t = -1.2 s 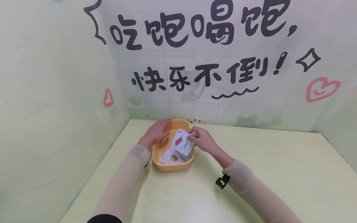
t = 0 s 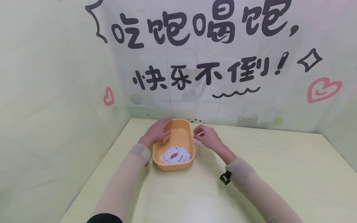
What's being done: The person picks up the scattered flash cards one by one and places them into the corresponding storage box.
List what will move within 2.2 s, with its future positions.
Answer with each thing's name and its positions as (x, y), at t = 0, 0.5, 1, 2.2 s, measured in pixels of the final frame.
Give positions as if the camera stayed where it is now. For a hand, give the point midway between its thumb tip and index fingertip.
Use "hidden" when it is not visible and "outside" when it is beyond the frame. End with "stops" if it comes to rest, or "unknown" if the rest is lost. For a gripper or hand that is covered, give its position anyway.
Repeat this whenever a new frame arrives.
pink giraffe flash card: (199, 141) (203, 137) (203, 139) (186, 144)
right hand: (189, 134) (199, 135) (200, 140) (183, 136)

